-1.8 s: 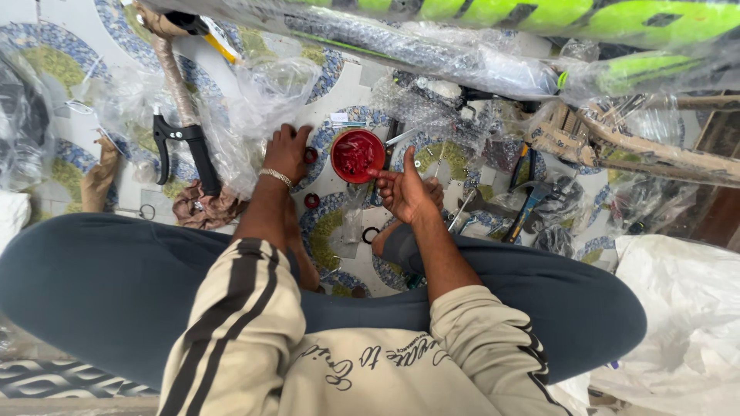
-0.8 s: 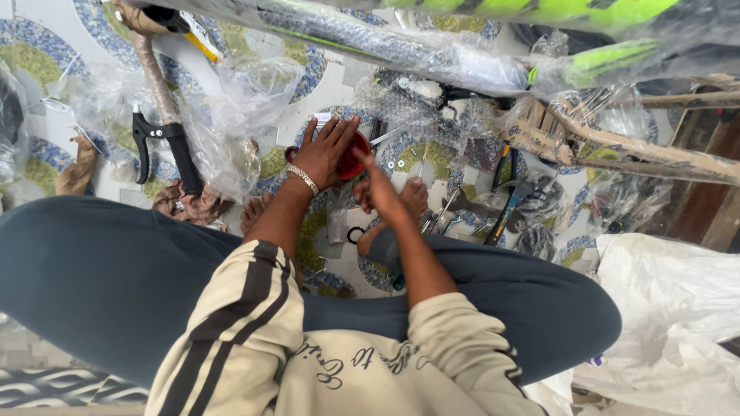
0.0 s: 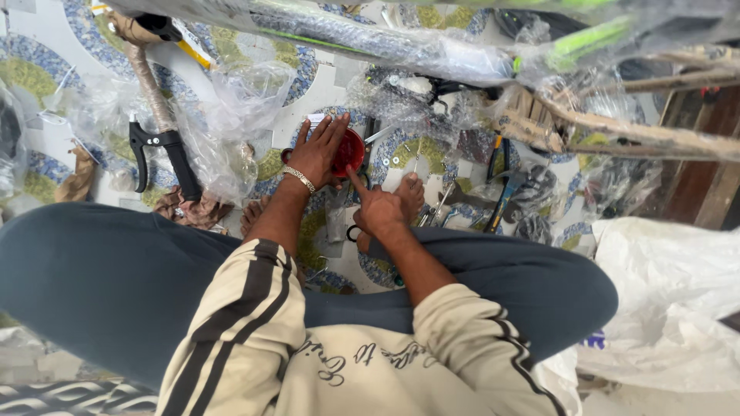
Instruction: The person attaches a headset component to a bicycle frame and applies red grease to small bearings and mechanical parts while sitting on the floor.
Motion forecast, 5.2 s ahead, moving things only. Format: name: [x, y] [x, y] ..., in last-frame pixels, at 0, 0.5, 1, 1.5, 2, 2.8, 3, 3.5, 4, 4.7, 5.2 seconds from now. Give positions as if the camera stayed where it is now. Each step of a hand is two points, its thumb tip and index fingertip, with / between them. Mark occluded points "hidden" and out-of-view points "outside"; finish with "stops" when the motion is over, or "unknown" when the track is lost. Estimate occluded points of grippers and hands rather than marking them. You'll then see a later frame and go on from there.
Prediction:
pinkish-brown rag: [191, 210] [191, 210] [191, 210] [191, 210] [191, 210] [191, 210] [191, 210] [191, 210] [190, 218] [190, 228] [288, 318]
left hand: [341, 190]/[348, 111] [345, 197]/[353, 121] [369, 177]/[396, 107] [318, 190]/[333, 103] [338, 197]/[365, 109] [322, 196]/[330, 105] [317, 196]/[319, 100] [231, 182]/[155, 84] [28, 194]/outside [193, 212]/[188, 205] [314, 289]/[253, 235]
right hand: [357, 211]/[350, 163] [634, 209]/[617, 121] [598, 62]/outside [599, 91]/outside outside [633, 96]/[689, 77] [668, 105]/[684, 110] [576, 140]/[595, 136] [534, 163]/[548, 157] [502, 169]/[531, 140] [333, 267]/[312, 218]

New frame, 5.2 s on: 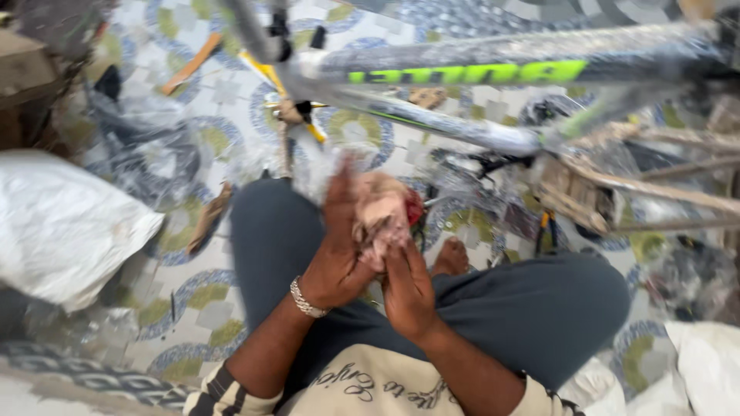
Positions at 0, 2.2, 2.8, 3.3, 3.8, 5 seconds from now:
pinkish-brown rag: [380, 216] hidden hidden hidden hidden [403, 298]
left hand: [385, 249]/[359, 189] [455, 263]/[466, 248] unknown
right hand: [397, 248]/[386, 216] [441, 288]/[442, 278] unknown

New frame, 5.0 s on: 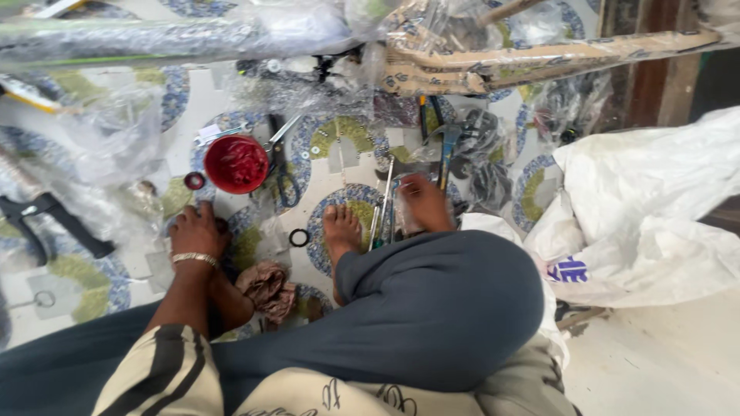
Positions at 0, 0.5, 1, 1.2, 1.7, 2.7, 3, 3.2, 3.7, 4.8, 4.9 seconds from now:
small red-greased bearing cup: [221, 225] [250, 221] [281, 217] [288, 219] [306, 199] [310, 199] [320, 184] [333, 177] [331, 180] [320, 180] [322, 181]
left hand: [234, 230]/[208, 199] [235, 240]/[229, 222] [283, 231]/[276, 208] [289, 232]/[284, 209] [308, 212]/[300, 192] [313, 211]/[306, 189] [325, 194]/[318, 173] [340, 190]/[335, 164] [335, 189]/[336, 165] [311, 178]/[318, 171] [313, 179]/[321, 172]
right hand: [395, 181]/[398, 172] [379, 169]/[399, 155] [382, 171]/[397, 153] [381, 163]/[388, 134] [385, 158]/[396, 132] [381, 144]/[379, 132] [382, 147]/[386, 137] [392, 144]/[394, 136] [403, 135]/[401, 129] [377, 136]/[381, 130] [378, 133]/[381, 129]

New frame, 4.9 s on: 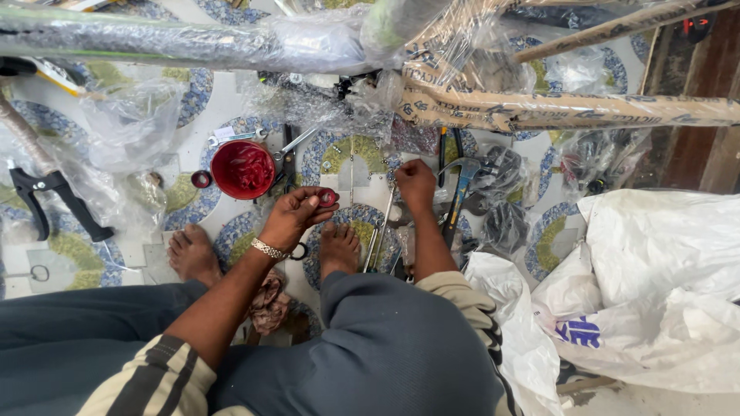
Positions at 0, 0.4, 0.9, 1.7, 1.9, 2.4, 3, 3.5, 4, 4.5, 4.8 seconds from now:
small red-greased bearing cup: [327, 198] [334, 200] [341, 205] [380, 208] [375, 210] [365, 213] [357, 213] [362, 214] [366, 217] [366, 216] [348, 218]
left hand: [319, 194]/[329, 188] [325, 197]/[333, 192] [332, 204]/[342, 196] [313, 246]/[336, 210] [321, 243]/[324, 224] [342, 204]/[356, 210] [345, 206]/[356, 208] [355, 204]/[364, 209] [366, 204]/[377, 214] [360, 203]/[370, 212] [343, 204]/[353, 213]
right hand: [393, 156]/[397, 152] [417, 171]/[408, 170] [351, 202]/[347, 200] [390, 206]/[384, 206] [388, 208]/[382, 208] [376, 210]/[369, 210] [376, 210]/[371, 209] [376, 222]/[374, 216] [372, 219]/[369, 212] [404, 203]/[407, 196] [391, 176]/[397, 163]

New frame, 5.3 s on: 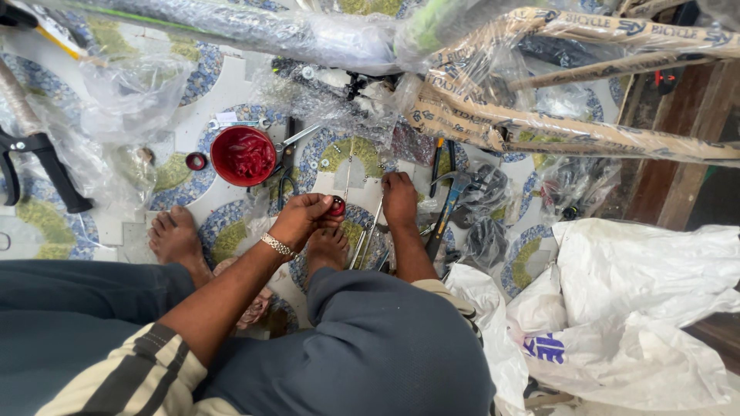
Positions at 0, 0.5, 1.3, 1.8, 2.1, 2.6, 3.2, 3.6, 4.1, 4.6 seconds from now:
small red-greased bearing cup: [335, 207] [337, 204] [353, 201] [355, 203] [345, 202] [341, 202] [339, 204] [338, 200] [347, 196] [348, 193]
left hand: [330, 195]/[339, 205] [331, 191]/[341, 200] [349, 192]/[358, 201] [349, 192]/[359, 201] [340, 192]/[347, 200] [335, 192]/[344, 201] [332, 193]/[341, 201] [333, 188]/[342, 197] [342, 190]/[351, 195] [337, 184]/[351, 189]
right hand: [379, 171]/[381, 166] [387, 167]/[390, 163] [361, 207]/[362, 203] [369, 204]/[371, 199] [407, 189]/[411, 185] [381, 189]/[387, 178] [376, 175]/[376, 168] [367, 174]/[371, 169] [346, 201]/[350, 194] [392, 192]/[392, 188]

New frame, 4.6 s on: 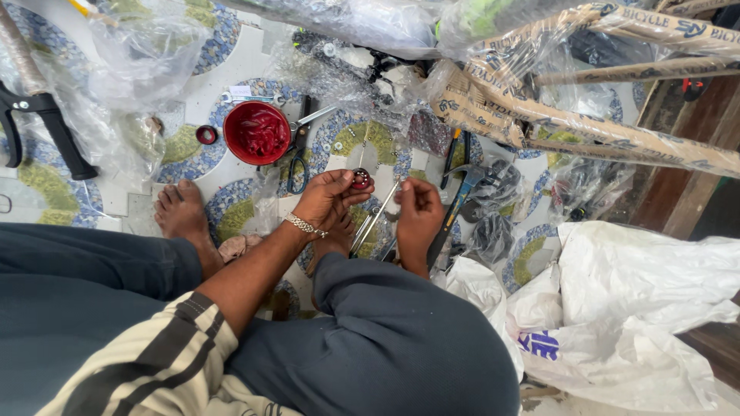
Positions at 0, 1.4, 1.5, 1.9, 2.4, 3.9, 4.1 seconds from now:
small red-greased bearing cup: [361, 179] [355, 182] [356, 180] [356, 183] [346, 181] stops
left hand: [350, 169]/[363, 175] [346, 170]/[358, 177] [347, 171]/[359, 178] [348, 172]/[360, 180] [337, 170]/[348, 176] [337, 164]/[350, 173] [334, 163]/[347, 172]
right hand: [406, 181]/[406, 177] [369, 194]/[373, 185] [363, 196]/[367, 187] [381, 189]/[381, 180] [398, 158]/[403, 149] [385, 204]/[387, 201] [387, 199]/[390, 197]

